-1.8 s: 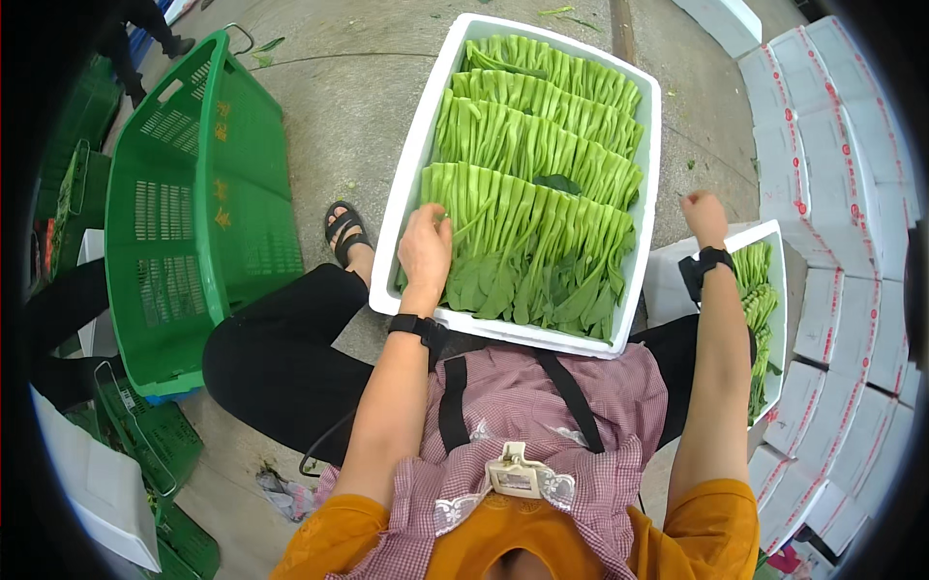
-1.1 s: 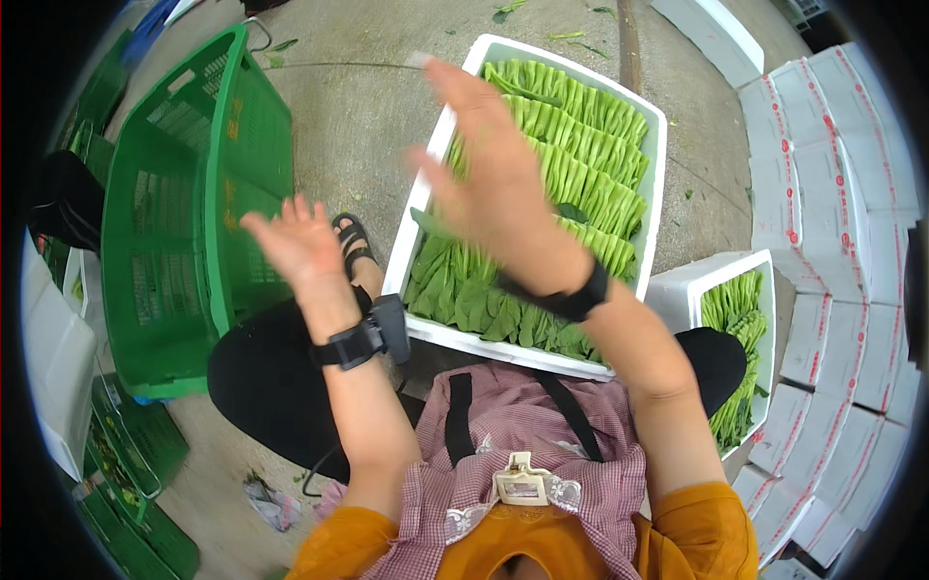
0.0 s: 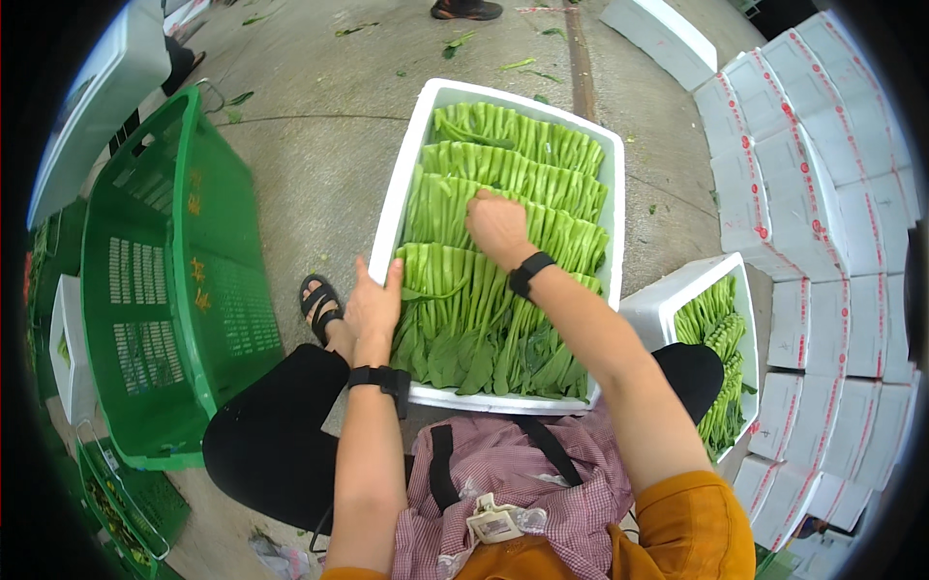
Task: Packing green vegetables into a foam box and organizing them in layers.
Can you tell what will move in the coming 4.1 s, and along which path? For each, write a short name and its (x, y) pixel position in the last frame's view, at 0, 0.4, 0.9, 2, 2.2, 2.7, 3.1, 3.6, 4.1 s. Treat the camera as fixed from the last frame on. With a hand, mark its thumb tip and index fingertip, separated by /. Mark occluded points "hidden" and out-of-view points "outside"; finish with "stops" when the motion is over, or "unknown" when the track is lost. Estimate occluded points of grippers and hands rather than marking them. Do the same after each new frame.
white foam box packed with four rows of greens: (502, 244) (515, 238) (522, 229) (515, 211) (512, 213) (517, 215) (519, 215) (509, 213) (503, 213)
left hand: (397, 264)/(354, 259) (395, 261)/(358, 255) (380, 262)/(352, 260) (378, 271)/(355, 267) stops
right hand: (477, 217)/(477, 217) (472, 220)/(473, 220) (668, 182)/(666, 181) (580, 175)/(580, 176) (581, 168)/(583, 169) (655, 165)/(645, 167) (654, 177)/(659, 176) (552, 157)/(549, 146) (548, 155)/(556, 155)

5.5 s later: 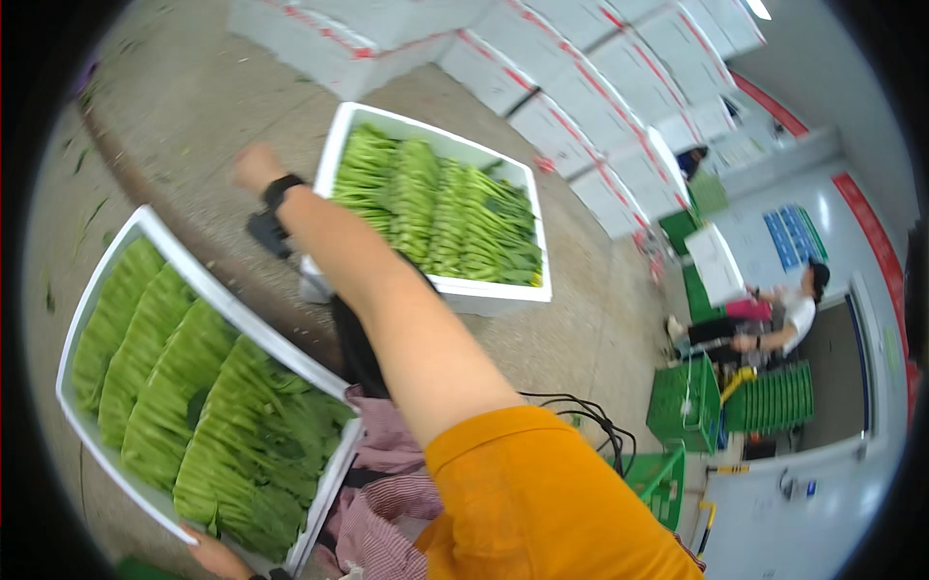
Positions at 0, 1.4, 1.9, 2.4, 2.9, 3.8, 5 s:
white foam box packed with four rows of greens: (200, 399) (180, 445) (163, 450) (158, 441) (156, 445) (159, 450) (171, 445)
left hand: (190, 540)/(201, 553) (202, 575)/outside (195, 550)/(208, 563) (195, 542)/(202, 555) (193, 546)/(203, 560) stops
right hand: (218, 191)/(220, 187) (247, 235)/(242, 220) (105, 355)/(104, 349) (113, 450)/(118, 456) (117, 459)/(119, 454) (117, 463)/(120, 456) (207, 264)/(203, 263)

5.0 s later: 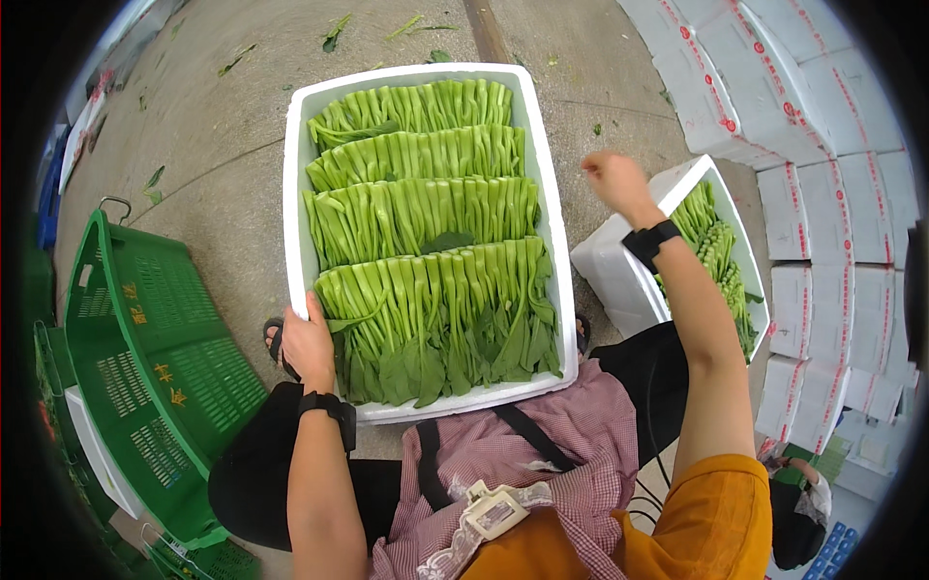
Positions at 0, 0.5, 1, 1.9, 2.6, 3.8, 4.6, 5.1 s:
white foam box packed with four rows of greens: (427, 235) (429, 237) (422, 242) (424, 249) (410, 257) (392, 274) stops
left hand: (310, 295)/(300, 312) (307, 293)/(296, 313) (307, 293)/(297, 313) (308, 292)/(298, 311) (312, 287)/(302, 305) (169, 358)/(181, 322) (201, 491)/(220, 504) (212, 459)/(221, 477)
right hand: (593, 173)/(587, 167) (520, 209)/(526, 208) (519, 199)/(521, 200) (595, 199)/(597, 199) (515, 300)/(513, 292) (355, 259)/(348, 253) (361, 324)/(358, 317) (359, 318)/(361, 315)

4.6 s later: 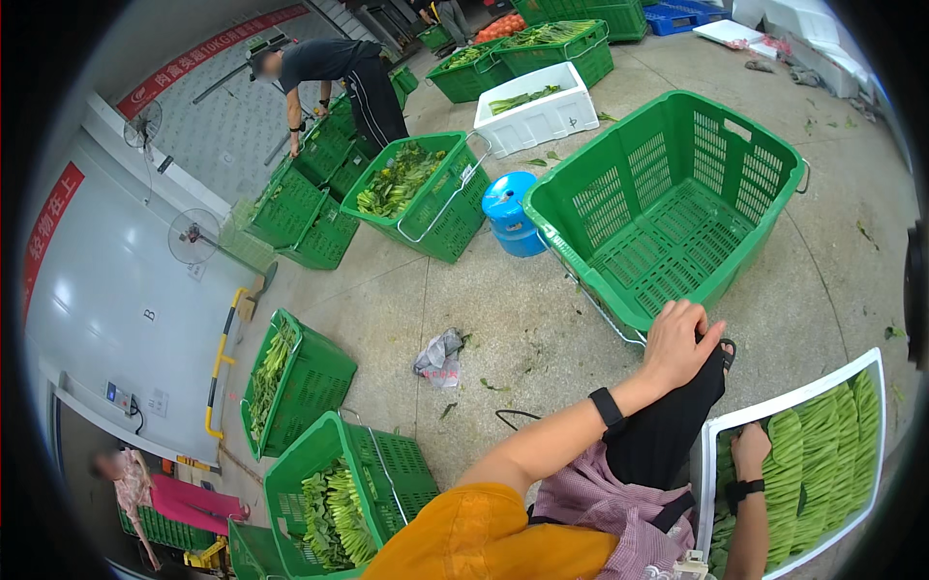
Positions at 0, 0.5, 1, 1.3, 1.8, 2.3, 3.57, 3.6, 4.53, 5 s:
empty green plastic basket: (660, 210) (660, 210) (660, 210) (660, 210) (660, 210) (660, 210) (660, 210) (660, 210) (677, 204) (716, 224)
left hand: (719, 320)/(698, 332) (734, 336)/(711, 336) (745, 341)/(719, 344) (744, 335)/(725, 344) (753, 346)/(732, 350) (769, 378)/(753, 365) (762, 419)/(759, 397) (767, 419)/(762, 398) (602, 263)/(612, 266) (634, 283)/(642, 290)
right hand: (740, 436)/(745, 434) (745, 435)/(746, 435) (813, 343)/(830, 319) (725, 298)/(725, 276) (742, 350)/(730, 339) (752, 363)/(735, 351) (767, 373)/(747, 357) (769, 374)/(751, 356) (705, 303)/(700, 284) (717, 321)/(721, 319)

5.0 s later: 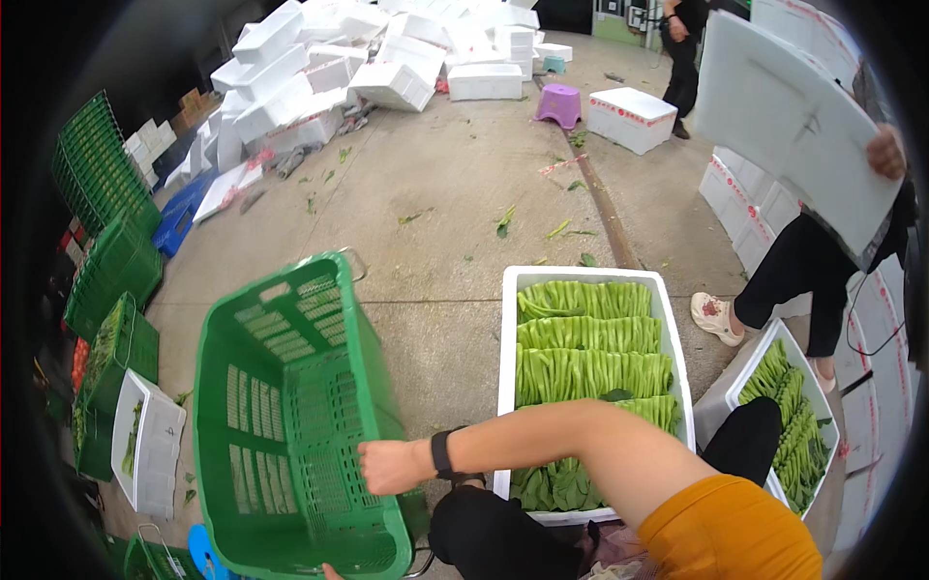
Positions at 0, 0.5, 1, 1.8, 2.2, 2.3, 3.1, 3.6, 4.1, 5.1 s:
white foam box packed with four rows of greens: (592, 380) (592, 380) (592, 380) (578, 394) (598, 391) (586, 385) (568, 336) (568, 291) (560, 281) (560, 281)
empty green plastic basket: (302, 420) (326, 297) (350, 271) stops
left hand: (321, 562)/(334, 547) (292, 380)/(299, 386) (366, 325)/(355, 341) (431, 524)/(413, 492) (515, 492)/(493, 518) (508, 481)/(492, 505) (463, 450)/(489, 421) (550, 360)/(539, 372) (618, 363)/(617, 368) (625, 420)/(620, 408)
right hand: (391, 483)/(391, 477) (452, 354)/(445, 336) (719, 362)/(731, 332) (689, 471)/(666, 472) (620, 449)/(607, 446) (603, 439)/(587, 438) (690, 407)/(660, 409) (670, 344)/(656, 350) (781, 299)/(766, 304) (702, 523)/(706, 514)

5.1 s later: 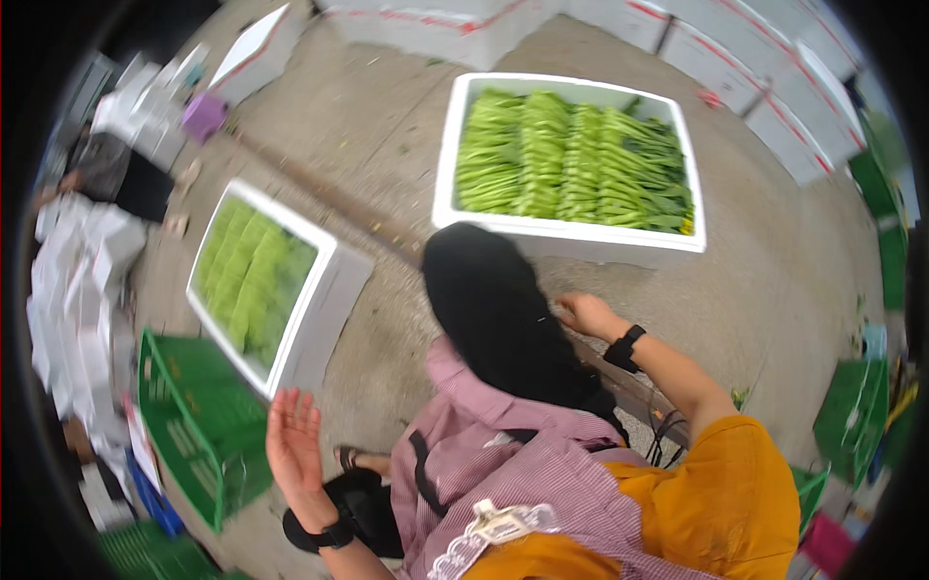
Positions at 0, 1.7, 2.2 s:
left hand: (272, 414)/(283, 392) (348, 502)/(356, 492) (336, 505)/(348, 506)
right hand: (566, 320)/(565, 306) (631, 331)/(628, 335) (553, 365)/(557, 367)

